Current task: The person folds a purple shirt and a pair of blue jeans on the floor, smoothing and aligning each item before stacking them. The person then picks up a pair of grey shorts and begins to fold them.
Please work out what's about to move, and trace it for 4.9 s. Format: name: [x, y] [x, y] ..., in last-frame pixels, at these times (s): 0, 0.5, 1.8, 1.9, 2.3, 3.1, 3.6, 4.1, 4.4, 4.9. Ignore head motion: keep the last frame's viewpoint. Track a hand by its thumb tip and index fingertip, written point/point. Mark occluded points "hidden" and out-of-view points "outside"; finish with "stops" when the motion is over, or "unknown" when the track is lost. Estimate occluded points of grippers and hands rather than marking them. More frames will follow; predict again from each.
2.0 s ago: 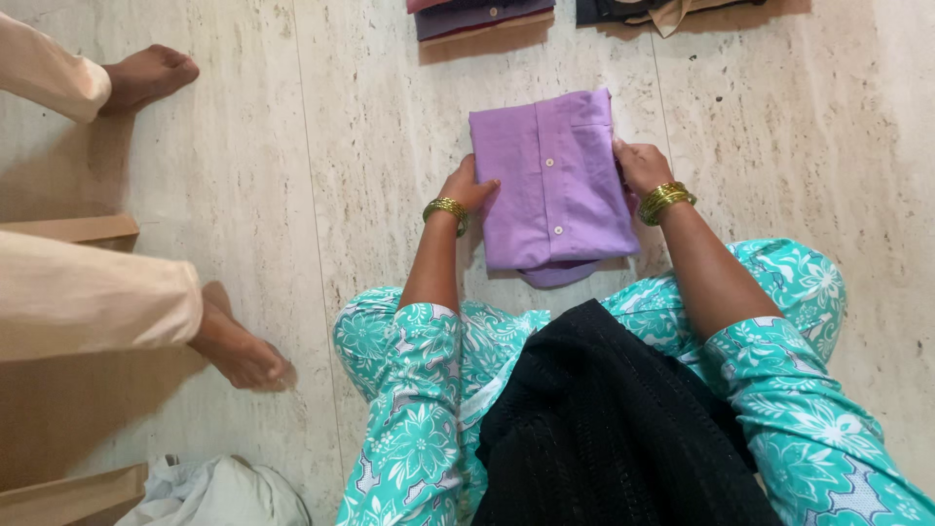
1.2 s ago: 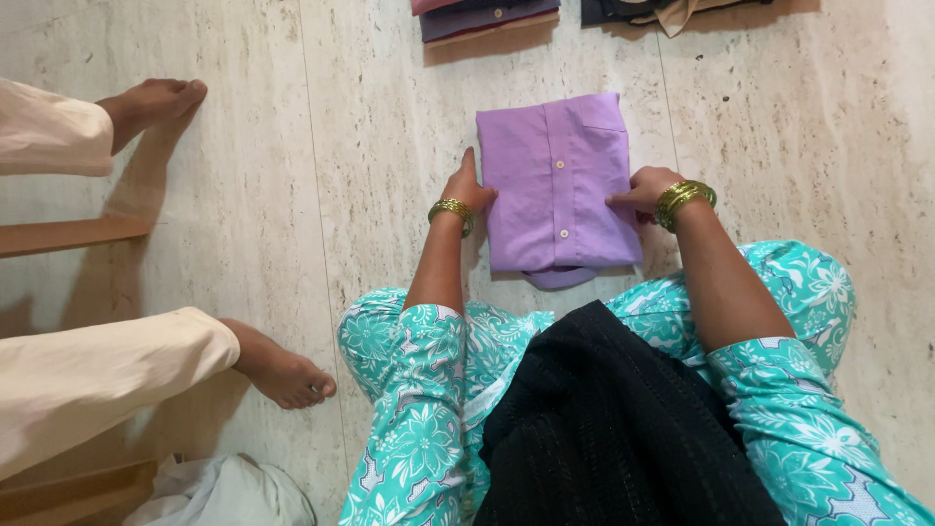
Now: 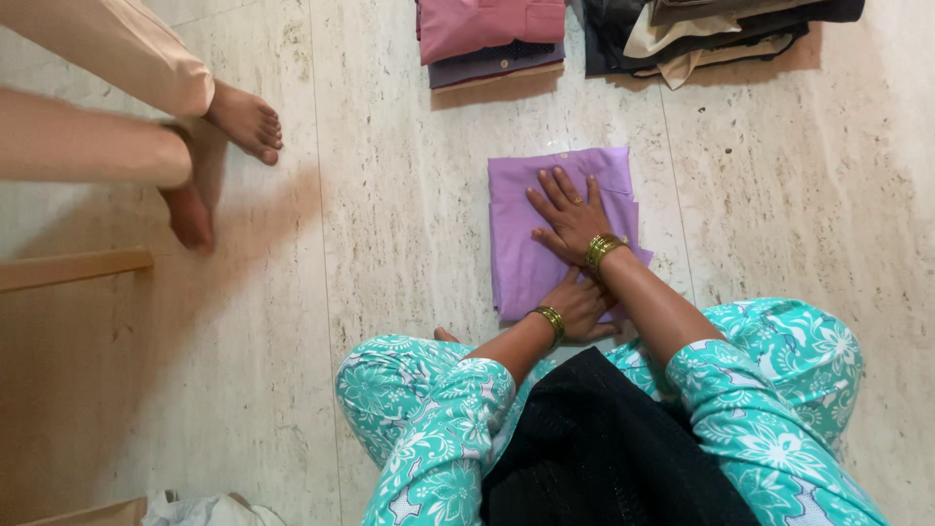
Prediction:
purple button-up shirt: [564, 234] [564, 230] [567, 232] [565, 232] [563, 229] [564, 242] [602, 199] [584, 231] stops
left hand: [617, 332]/[624, 282] [618, 326]/[630, 271] [551, 202]/[538, 164] [532, 190]/[514, 155] [496, 174]/[485, 144] [563, 173]/[562, 166] [594, 206]/[594, 189] [576, 318]/[589, 305] [575, 308]/[578, 296] [567, 249]/[570, 243]
right hand: [531, 232]/[530, 190] [593, 164]/[617, 128] [565, 311]/[561, 280] [564, 313]/[560, 279] [559, 331]/[559, 276] [547, 326]/[553, 322] [555, 247]/[554, 215] [647, 196]/[640, 172] [667, 233]/[664, 227] [629, 249]/[615, 241]

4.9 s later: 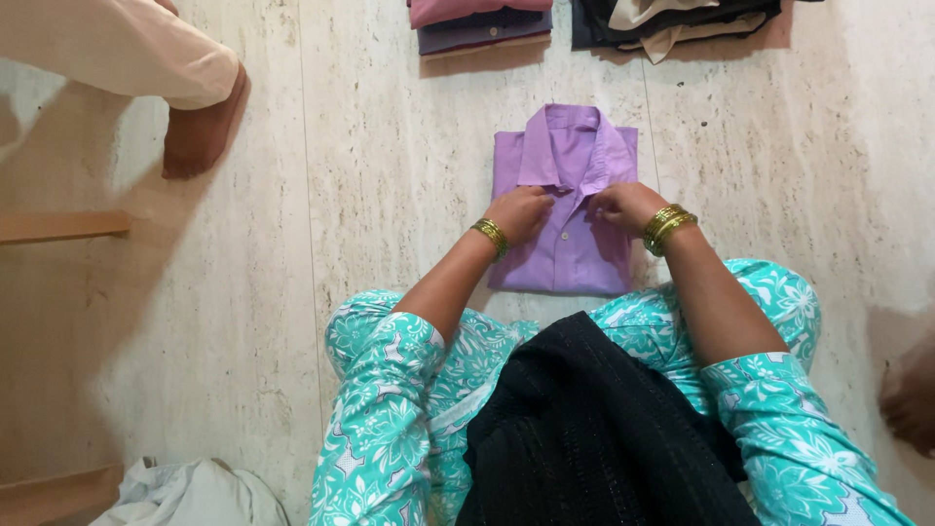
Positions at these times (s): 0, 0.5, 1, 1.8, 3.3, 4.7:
left hand: [545, 214]/[548, 210] [544, 210]/[546, 206] [556, 198]/[570, 182] [556, 199]/[567, 182] [505, 153]/[499, 109] [514, 221]/[502, 217]
right hand: [603, 216]/[590, 210] [594, 230]/[578, 202] [580, 237]/[574, 198] [563, 238]/[569, 198] [616, 144]/[608, 131] [649, 199]/[655, 178]

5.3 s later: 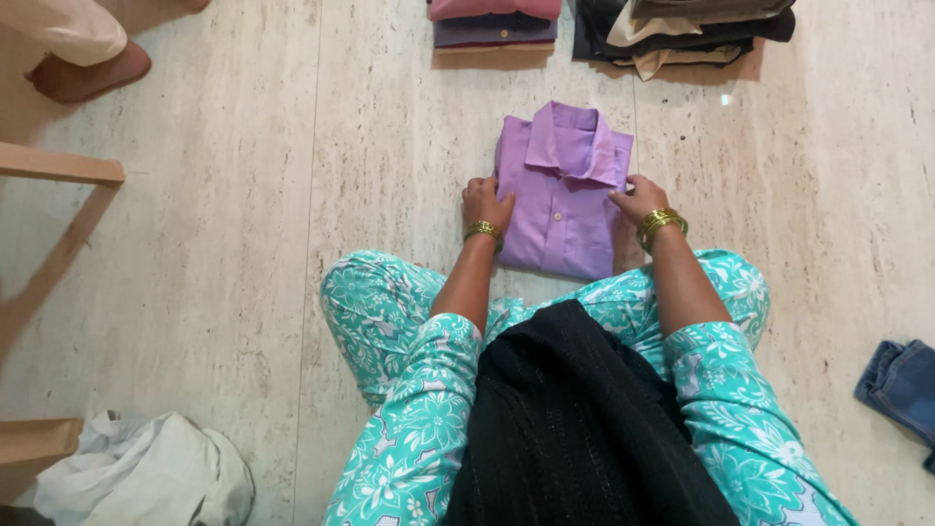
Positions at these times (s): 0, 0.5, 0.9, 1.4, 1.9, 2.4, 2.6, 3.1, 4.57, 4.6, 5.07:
purple button-up shirt: [561, 193] [563, 193] [564, 192] [551, 173] outside outside stops
left hand: [512, 195]/[495, 182] [522, 186]/[513, 182] [526, 175]/[531, 166] [487, 152]/[503, 121] outside [416, 99]/[396, 80] [465, 128]/[456, 103] [535, 237]/[529, 183] [546, 272]/[544, 193] stops
right hand: [606, 195]/[624, 182] [594, 195]/[597, 202] [596, 191]/[594, 176] [601, 174]/[583, 152] outside [602, 99]/[600, 90] [652, 141]/[646, 133] [838, 324]/[899, 318] [834, 364]/[913, 406] [835, 364]/[913, 407] [901, 363]/outside

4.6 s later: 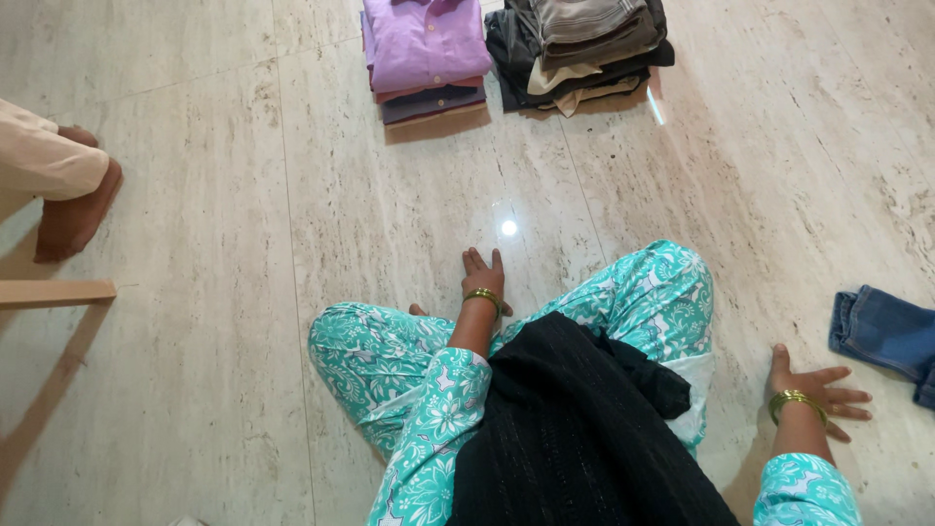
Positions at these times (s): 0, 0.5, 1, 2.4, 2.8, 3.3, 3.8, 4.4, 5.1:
blue jeans: [887, 336] [887, 336] [837, 274] [508, 217] [493, 226] [508, 216] [513, 214] [497, 220] [500, 214]
left hand: [510, 316]/[493, 248] [507, 317]/[491, 248] [496, 295]/[486, 269] [460, 280]/[447, 263] [444, 276]/[429, 261] [414, 261]/[390, 244] [391, 249]/[379, 223] [371, 225]/[361, 213] [377, 230]/[370, 217]
right hand: [777, 345]/[855, 370] [829, 333]/[921, 356] [819, 277]/[856, 288] [507, 266]/[497, 248] [544, 231]/[536, 202] [633, 198]/[647, 184] [614, 210]/[638, 194] [624, 208]/[628, 207] [611, 188]/[617, 192]

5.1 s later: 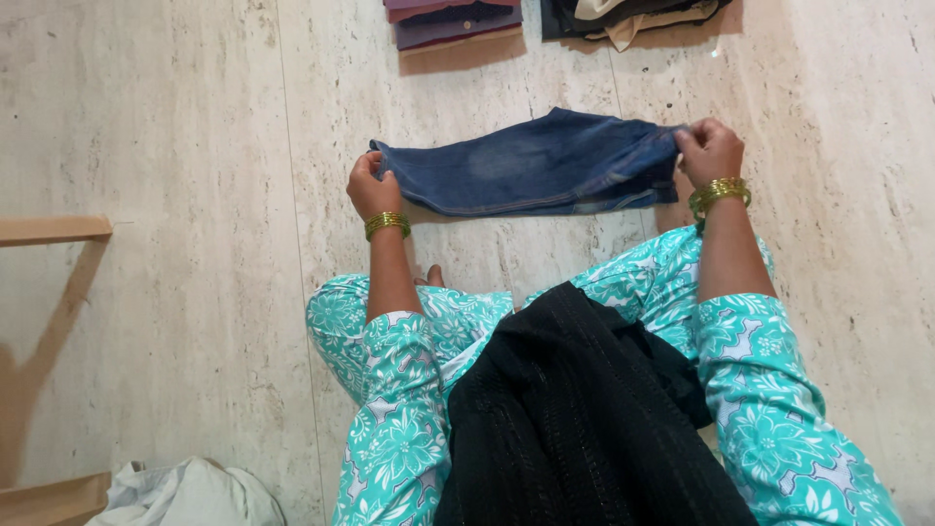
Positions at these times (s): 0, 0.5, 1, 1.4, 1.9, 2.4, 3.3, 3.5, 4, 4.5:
blue jeans: [535, 165] [538, 162] [535, 163] [528, 166] [564, 187] [555, 159] [559, 162] [571, 160] [547, 196] [550, 192]
left hand: [388, 173]/[380, 158] [384, 174]/[373, 152] [384, 177]/[374, 153] [377, 174]/[375, 148] [370, 192]/[384, 176] [397, 179]/[380, 163] [400, 185]/[392, 176] [393, 184]/[387, 175] [408, 197]/[394, 187] [404, 187]/[376, 171]
right hand: [677, 136]/[683, 140] [665, 166]/[692, 164] [658, 168]/[674, 180] [655, 165]/[660, 165] [761, 139]/[766, 149] [727, 109]/[746, 92] [699, 115]/[709, 118] [725, 114]/[739, 118] [668, 165]/[711, 148] [680, 138]/[698, 132]

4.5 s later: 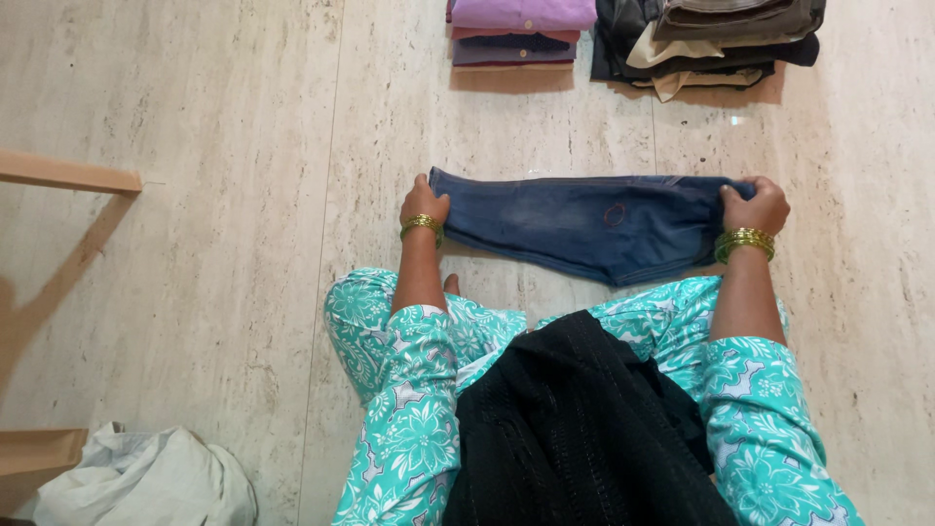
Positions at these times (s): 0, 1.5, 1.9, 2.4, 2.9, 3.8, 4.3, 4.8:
blue jeans: [587, 224] [589, 217] [588, 216] [580, 220] [574, 223] [583, 207] stops
left hand: [446, 196]/[421, 177] [458, 201]/[441, 181] [461, 197]/[441, 173] [452, 187]/[426, 156] [454, 185]/[434, 159] [438, 177]/[414, 143] [437, 191]/[417, 175] [434, 182]/[425, 176]
right hand: [722, 192]/[739, 189] [693, 207]/[709, 197] [706, 202]/[750, 193] [701, 200]/[720, 197] [685, 211]/[713, 199] [716, 191]/[737, 178] [700, 193]/[736, 180] [706, 182]/[722, 180]

